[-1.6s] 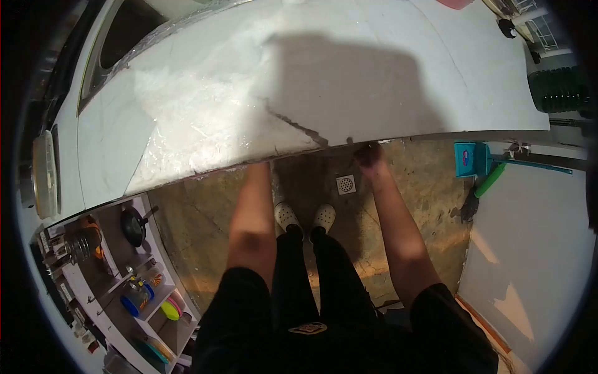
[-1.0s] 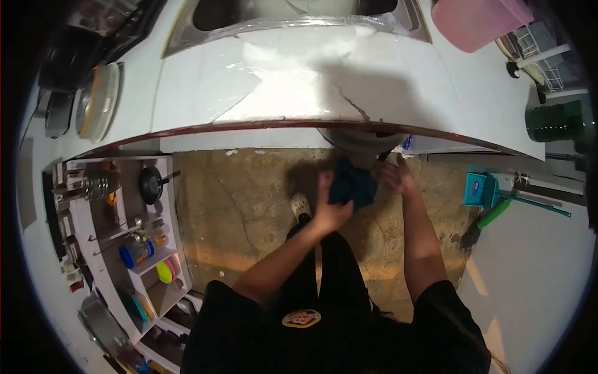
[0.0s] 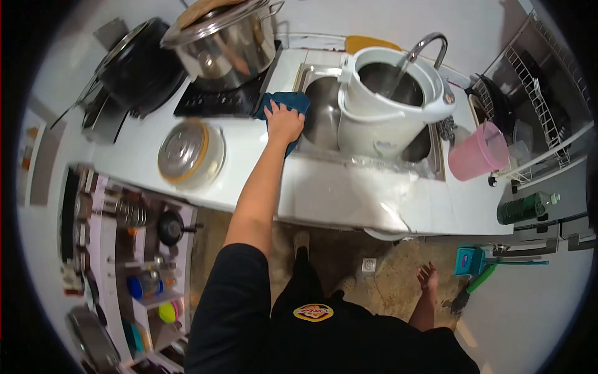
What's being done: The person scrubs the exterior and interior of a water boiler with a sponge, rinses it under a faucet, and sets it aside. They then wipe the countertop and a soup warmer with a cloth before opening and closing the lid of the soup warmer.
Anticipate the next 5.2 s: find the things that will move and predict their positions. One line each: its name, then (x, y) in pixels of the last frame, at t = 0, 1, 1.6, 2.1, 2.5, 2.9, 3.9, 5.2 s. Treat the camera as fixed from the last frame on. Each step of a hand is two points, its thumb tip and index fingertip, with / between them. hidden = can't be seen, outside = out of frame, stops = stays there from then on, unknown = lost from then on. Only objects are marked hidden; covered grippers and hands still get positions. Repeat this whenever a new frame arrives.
dark teal cloth: (285, 110) (296, 88) (271, 185) (277, 186) stops
left hand: (301, 115)/(292, 114) (303, 92)/(294, 88) (265, 234)/(259, 223) (213, 345)/(210, 339) (182, 338)/(180, 333) (139, 314)/(138, 309) (60, 234)/(57, 228) (59, 233)/(57, 228)
right hand: (433, 264)/(430, 262) (459, 189)/(457, 182) (279, 192)/(272, 191) (171, 290)/(174, 291) (138, 270)/(138, 268) (123, 244)/(124, 245) (58, 217)/(57, 212) (61, 209)/(59, 206)

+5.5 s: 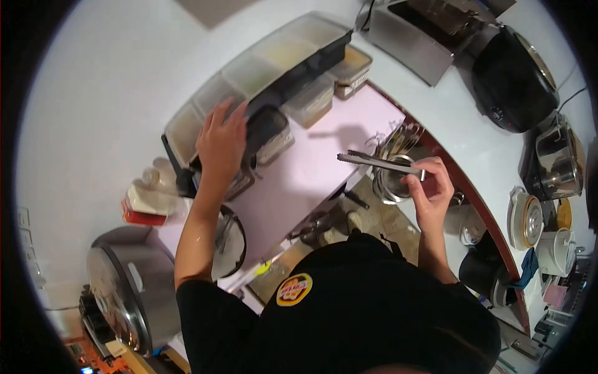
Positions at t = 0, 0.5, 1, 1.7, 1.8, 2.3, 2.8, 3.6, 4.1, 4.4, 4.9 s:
metal tongs: (381, 164) (222, 225) hidden hidden hidden hidden hidden hidden hidden hidden hidden
left hand: (247, 122)/(247, 104) (218, 226)/(217, 212) (221, 230)/(218, 202) (529, 253)/(534, 254) (535, 247)/(539, 250) (565, 241)/(566, 246) (551, 274)/(551, 276) unknown
right hand: (408, 175)/(413, 168) (321, 230)/(315, 213) (419, 242)/(418, 232) (529, 300)/(531, 297) (529, 298)/(530, 295) (538, 305)/(540, 303) (536, 317)/(537, 315) (534, 323)/(535, 321) (537, 312)/(538, 310) (541, 305)/(543, 303) (543, 294)/(543, 292)

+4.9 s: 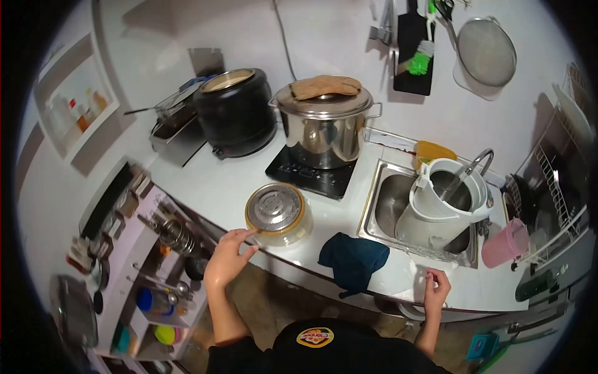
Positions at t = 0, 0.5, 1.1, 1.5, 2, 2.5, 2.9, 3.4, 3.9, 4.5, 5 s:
soup warmer lid with black knob: (184, 93) (184, 93) (184, 93) (184, 93) (184, 96) (185, 90) (181, 78) (194, 52) (232, 77) stops
left hand: (256, 249)/(254, 233) (244, 338)/(240, 321) (162, 314)/(163, 301) (114, 188)/(126, 182) (179, 99)/(186, 106) (185, 91)/(189, 90) (182, 81)/(186, 80) (176, 75)/(176, 73) (206, 84)/(204, 82) (206, 93)/(207, 85) (210, 122)/(217, 116)
right hand: (431, 273)/(429, 270) (390, 322)/(387, 318) (262, 287)/(260, 285) (216, 253)/(215, 248) (250, 180)/(253, 177) (246, 171)/(249, 171) (237, 171)/(240, 168) (250, 179)/(253, 177) (252, 190)/(255, 188) (234, 193)/(237, 192) (242, 272)/(248, 270)

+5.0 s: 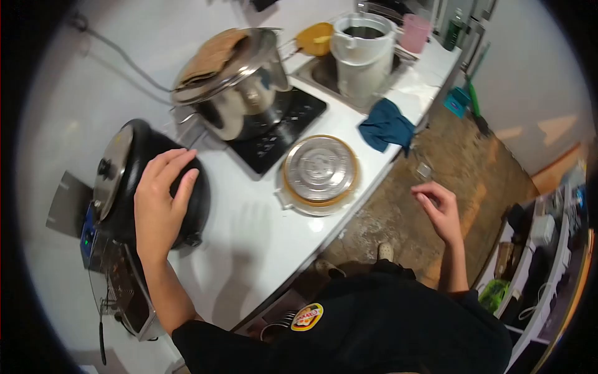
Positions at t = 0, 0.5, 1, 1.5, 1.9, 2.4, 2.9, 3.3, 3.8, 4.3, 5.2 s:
dark teal cloth: (387, 125) (387, 126) (355, 205) (140, 226) (137, 185) (133, 211) (146, 219) (147, 171) (177, 207) (188, 245) (192, 256)
left hand: (192, 173)/(191, 154) (453, 203)/(452, 189) (335, 174)/(295, 145) (132, 225)/(123, 229) (151, 142)/(133, 143) (138, 172)/(121, 179) (121, 212)/(111, 217) (147, 137)/(134, 141) (189, 199)/(173, 202) (166, 249)/(166, 249) (172, 239)/(166, 234)
right hand: (420, 196)/(416, 191) (404, 122)/(411, 119) (321, 155)/(314, 146) (225, 185)/(216, 182) (244, 138)/(240, 138) (260, 125)/(255, 126) (257, 138)/(253, 139) (276, 128)/(273, 129) (303, 111)/(302, 115) (302, 115)/(299, 117) (335, 123)/(331, 122)

